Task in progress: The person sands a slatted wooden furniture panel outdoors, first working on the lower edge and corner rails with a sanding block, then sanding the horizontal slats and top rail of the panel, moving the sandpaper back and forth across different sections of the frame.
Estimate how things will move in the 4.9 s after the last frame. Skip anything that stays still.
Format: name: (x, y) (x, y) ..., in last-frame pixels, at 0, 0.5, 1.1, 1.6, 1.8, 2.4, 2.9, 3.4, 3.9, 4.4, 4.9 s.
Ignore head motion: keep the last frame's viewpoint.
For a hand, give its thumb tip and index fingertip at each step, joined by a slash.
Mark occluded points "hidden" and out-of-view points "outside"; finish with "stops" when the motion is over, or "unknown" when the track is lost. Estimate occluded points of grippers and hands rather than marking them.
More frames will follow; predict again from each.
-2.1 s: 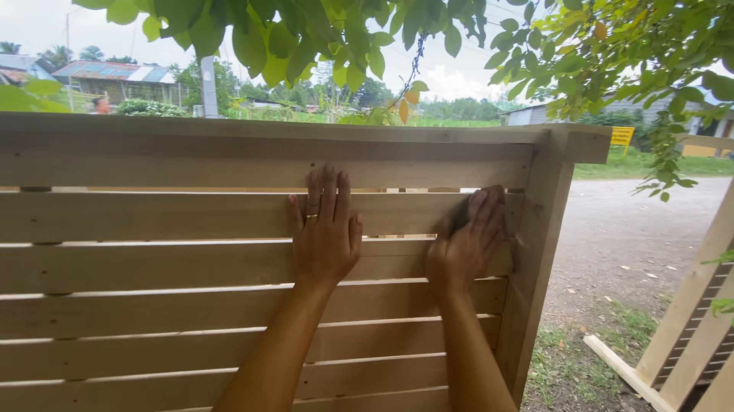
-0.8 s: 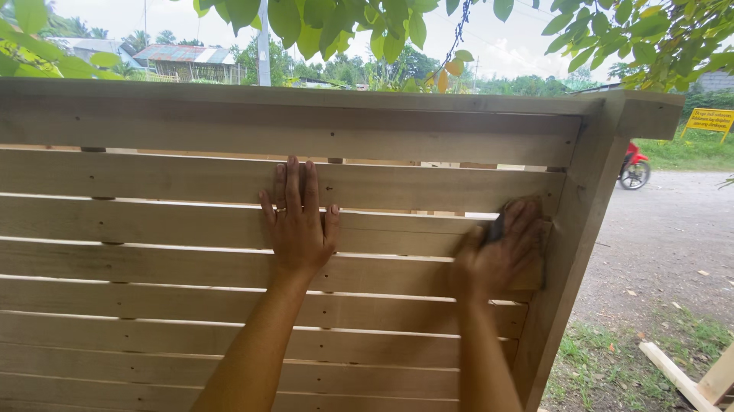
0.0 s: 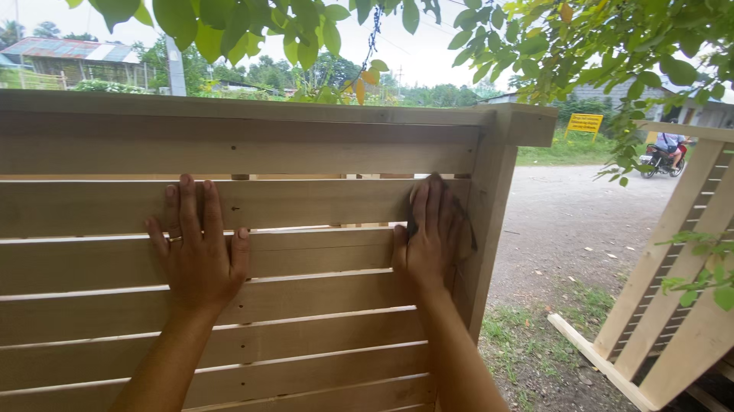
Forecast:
folded sandpaper sheet, black with tan backing: (439, 213) (456, 189) (380, 167) (271, 174) (398, 167) (370, 166) (279, 125) (454, 114) (578, 115) (480, 317) (489, 293)
left hand: (243, 231)/(211, 187) (220, 194)/(176, 154) (208, 191)/(177, 147) (203, 190)/(172, 150) (203, 191)/(175, 149) (206, 191)/(171, 147) (203, 191)/(168, 143) (283, 177)/(249, 126) (396, 207)/(388, 162) (419, 230)/(415, 189) (360, 208)/(337, 164)
right hand: (399, 222)/(426, 186) (427, 199)/(460, 168) (340, 184)/(336, 141) (240, 195)/(232, 146) (362, 177)/(353, 142) (353, 177)/(361, 128) (250, 150)/(249, 78) (418, 128)/(449, 82) (544, 143)/(571, 82) (454, 323)/(476, 289) (447, 293)/(483, 260)

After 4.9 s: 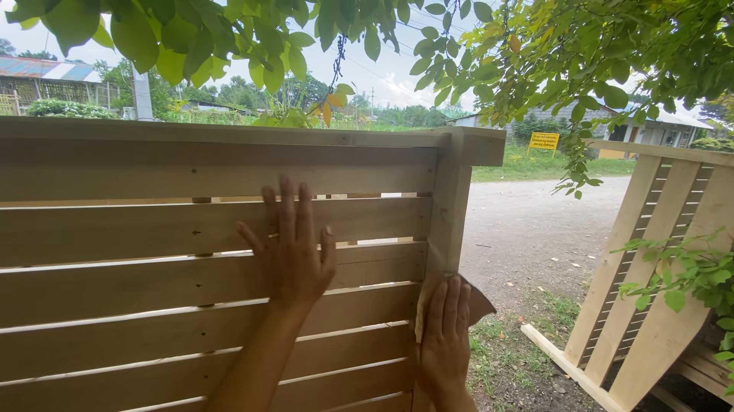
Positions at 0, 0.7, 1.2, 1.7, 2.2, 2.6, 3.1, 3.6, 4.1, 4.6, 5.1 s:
folded sandpaper sheet, black with tan backing: (453, 306) (412, 188) (406, 206) (244, 205) (242, 197) outside (280, 195) (50, 181) (258, 186) (211, 191) (224, 183)
left hand: (326, 228)/(302, 185) (327, 240)/(315, 197) (327, 239)/(313, 196) (96, 241)/(64, 202) (12, 230)/outside outside outside outside (46, 219)/outside stops
right hand: (414, 308)/(446, 274) (385, 206)/(411, 173) (387, 208)/(420, 183) (220, 232)/(198, 190) (211, 235)/(201, 178) outside (239, 206)/(248, 164) (20, 214)/outside (219, 208)/(212, 164) (182, 215)/(150, 169) (183, 205)/(165, 160)

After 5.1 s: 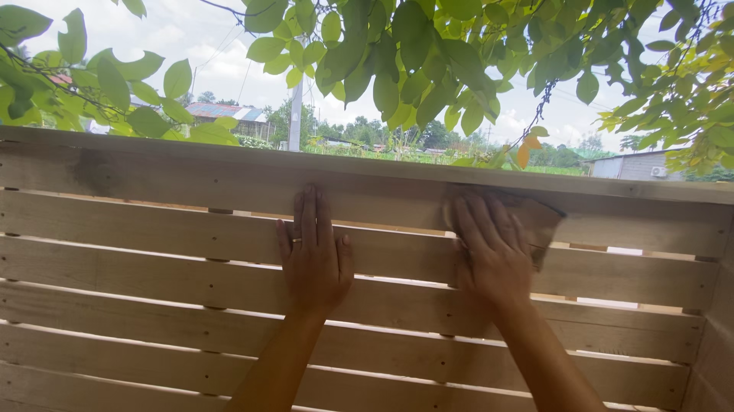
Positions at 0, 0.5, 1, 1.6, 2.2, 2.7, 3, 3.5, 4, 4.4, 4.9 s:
folded sandpaper sheet, black with tan backing: (503, 224) (512, 245) (514, 274) (498, 303) (426, 279) (420, 327) (400, 336) (237, 238) (219, 248) (414, 288) (295, 243)
left hand: (342, 237)/(319, 197) (343, 236)/(318, 196) (331, 238)/(314, 197) (304, 249)/(309, 207) (298, 254)/(306, 211) (286, 243)/(302, 214) (371, 344)/(331, 243) (252, 249)/(232, 217) (247, 259)/(232, 226) (414, 307)/(418, 273) (319, 260)/(306, 224)
right hand: (454, 239)/(453, 198) (464, 248)/(465, 210) (465, 280)/(467, 239) (453, 319)/(451, 273) (398, 302)/(382, 256) (400, 358)/(381, 318) (420, 321)/(404, 320) (437, 286)/(458, 248) (454, 295)/(466, 258) (484, 306)/(490, 272) (479, 307)/(489, 272)

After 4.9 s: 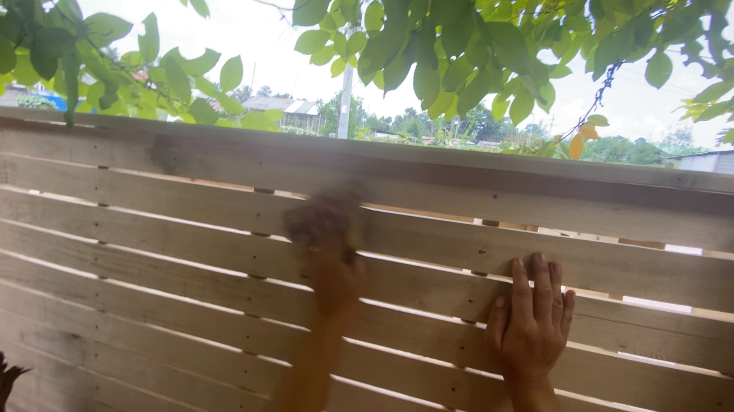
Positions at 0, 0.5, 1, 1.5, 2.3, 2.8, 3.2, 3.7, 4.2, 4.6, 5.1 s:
folded sandpaper sheet, black with tan backing: (327, 223) (271, 221) (395, 246) (479, 238) (456, 249) (351, 238) (590, 280) (620, 287) (597, 288) (527, 297) (687, 305)
left hand: (349, 240)/(337, 206) (288, 236)/(284, 203) (383, 264)/(392, 234) (473, 262)/(486, 229) (457, 274)/(467, 239) (387, 266)/(369, 224) (588, 307)/(614, 268) (614, 310)/(639, 285) (595, 312)/(626, 279) (530, 337)/(556, 291) (671, 321)/(704, 287)
right hand: (505, 297)/(518, 262) (513, 294)/(528, 261) (513, 299)/(528, 263) (513, 295)/(529, 264) (514, 299)/(530, 266) (515, 298)/(532, 268) (651, 365)/(678, 329) (698, 387)/(733, 354) (722, 367)/outside (719, 385)/outside (711, 387)/outside

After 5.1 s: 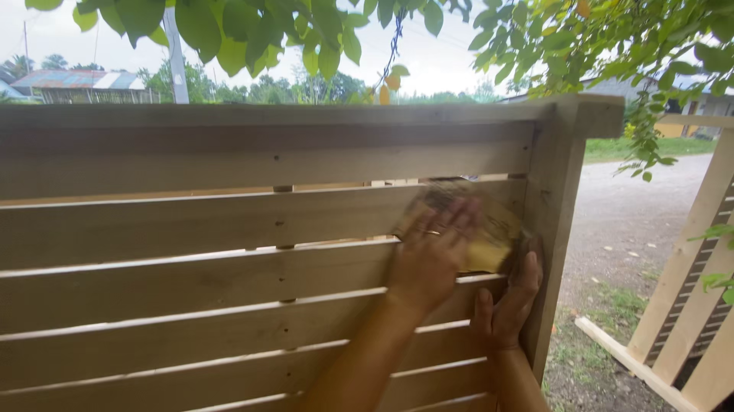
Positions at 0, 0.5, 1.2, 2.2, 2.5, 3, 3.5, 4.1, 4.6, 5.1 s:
folded sandpaper sheet, black with tan backing: (464, 227) (432, 228) (384, 235) (473, 219) (320, 244) (391, 234) (340, 182) (172, 229) (377, 290) outside
left hand: (456, 243)/(473, 208) (440, 245)/(458, 213) (387, 256)/(405, 222) (473, 238)/(488, 209) (341, 292)/(339, 239) (385, 258)/(406, 234) (351, 218)/(357, 169) (198, 258)/(193, 216) (379, 307)/(381, 272) (26, 332)/outside
right hand: (487, 287)/(532, 257) (480, 280)/(531, 249) (463, 277)/(492, 240) (473, 281)/(481, 252) (476, 280)/(492, 243) (480, 282)/(488, 254) (479, 281)/(490, 247) (481, 280)/(489, 247) (483, 280)/(487, 248) (441, 292)/(448, 258)

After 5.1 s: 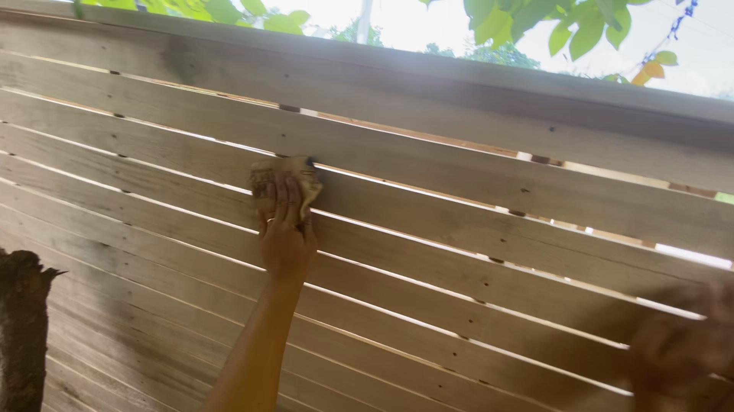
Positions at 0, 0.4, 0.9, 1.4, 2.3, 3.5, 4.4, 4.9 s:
folded sandpaper sheet, black with tan backing: (286, 189) (492, 242) (252, 184) (362, 231) (241, 186) (358, 205) (350, 224) (319, 216)
left hand: (309, 209)/(302, 182) (492, 263)/(512, 233) (275, 204)/(265, 178) (361, 248)/(364, 222) (266, 204)/(254, 181) (282, 170)/(279, 138) (277, 198)/(268, 162) (271, 195)/(266, 164)
right hand: (661, 318)/(693, 287) (509, 295)/(539, 260) (503, 294)/(531, 271) (512, 294)/(548, 267) (488, 286)/(529, 265) (344, 232)/(332, 196) (340, 258)/(332, 217) (304, 250)/(304, 207)

